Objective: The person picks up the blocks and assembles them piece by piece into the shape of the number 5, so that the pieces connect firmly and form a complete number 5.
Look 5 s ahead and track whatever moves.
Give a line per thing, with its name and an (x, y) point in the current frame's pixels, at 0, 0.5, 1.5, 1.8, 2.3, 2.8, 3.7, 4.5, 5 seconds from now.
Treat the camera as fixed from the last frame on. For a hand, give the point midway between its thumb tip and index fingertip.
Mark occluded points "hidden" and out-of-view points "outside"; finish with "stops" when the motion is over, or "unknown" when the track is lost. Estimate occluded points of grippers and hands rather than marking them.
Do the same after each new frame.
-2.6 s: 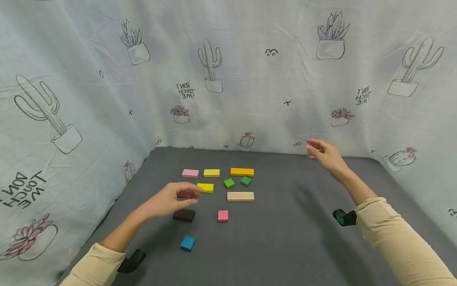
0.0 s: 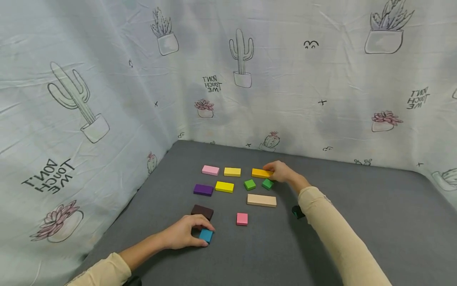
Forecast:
long orange block: (264, 173) (271, 172) (307, 181) stops
small dark green block: (267, 184) (267, 184) (267, 184) (267, 184) (267, 184) (267, 184) (267, 184) (269, 183) (276, 180)
right hand: (265, 174) (274, 174) (309, 182) (309, 182) (309, 182) (296, 174) (268, 181) (266, 185) (272, 181)

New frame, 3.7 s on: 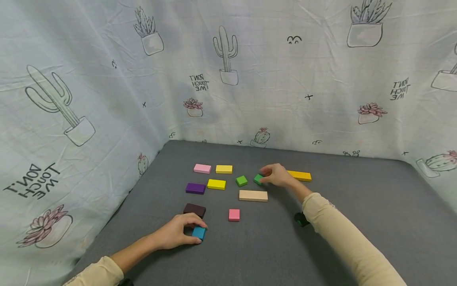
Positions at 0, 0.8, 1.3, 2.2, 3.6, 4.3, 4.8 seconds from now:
small dark green block: (258, 180) (260, 179) (266, 175) (300, 168) (315, 177) stops
right hand: (258, 177) (256, 181) (262, 177) (297, 169) (313, 180) (312, 179) (315, 174)

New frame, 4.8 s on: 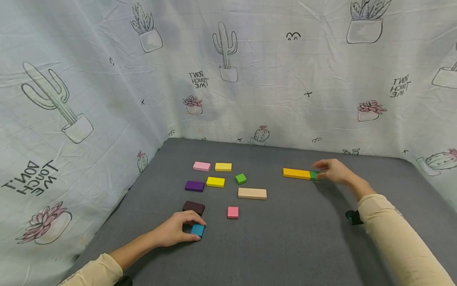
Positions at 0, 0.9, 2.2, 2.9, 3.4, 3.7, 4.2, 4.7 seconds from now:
bright yellow block: (216, 182) (216, 182) (216, 182) (216, 182) (216, 182) (216, 182) (215, 182) (222, 175)
right hand: (314, 172) (291, 173) (245, 174) (226, 174) (216, 177) (214, 179) (212, 182) (221, 175)

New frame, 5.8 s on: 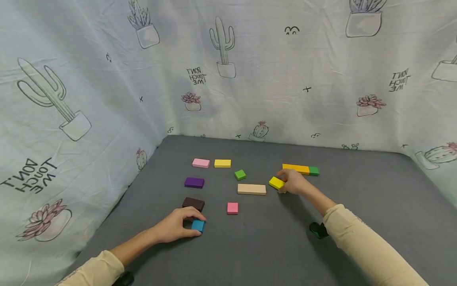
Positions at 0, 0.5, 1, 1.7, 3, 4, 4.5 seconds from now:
bright yellow block: (277, 184) (282, 186) (282, 185) (287, 179) stops
right hand: (277, 184) (280, 187) (283, 184) (289, 179) (290, 178) (290, 177) (286, 163)

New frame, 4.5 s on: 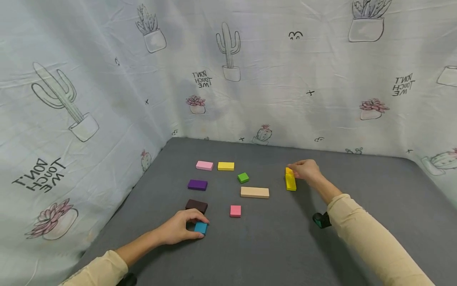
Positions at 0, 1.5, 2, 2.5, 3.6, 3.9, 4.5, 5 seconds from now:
pale yellow block: (226, 166) (226, 166) (226, 166) (225, 166) (224, 166) (230, 165) (246, 164) (260, 168)
right hand: (290, 166) (232, 164) (224, 164) (222, 165) (222, 166) (228, 164) (245, 163) (259, 166)

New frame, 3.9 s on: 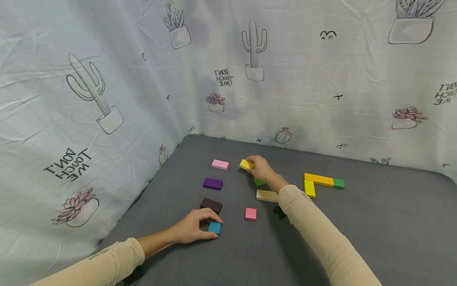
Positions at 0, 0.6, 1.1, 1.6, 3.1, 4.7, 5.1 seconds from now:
pale yellow block: (247, 166) (264, 166) (278, 172) (297, 193) (313, 207) stops
right hand: (244, 166) (262, 166) (277, 170) (299, 190) (314, 208) stops

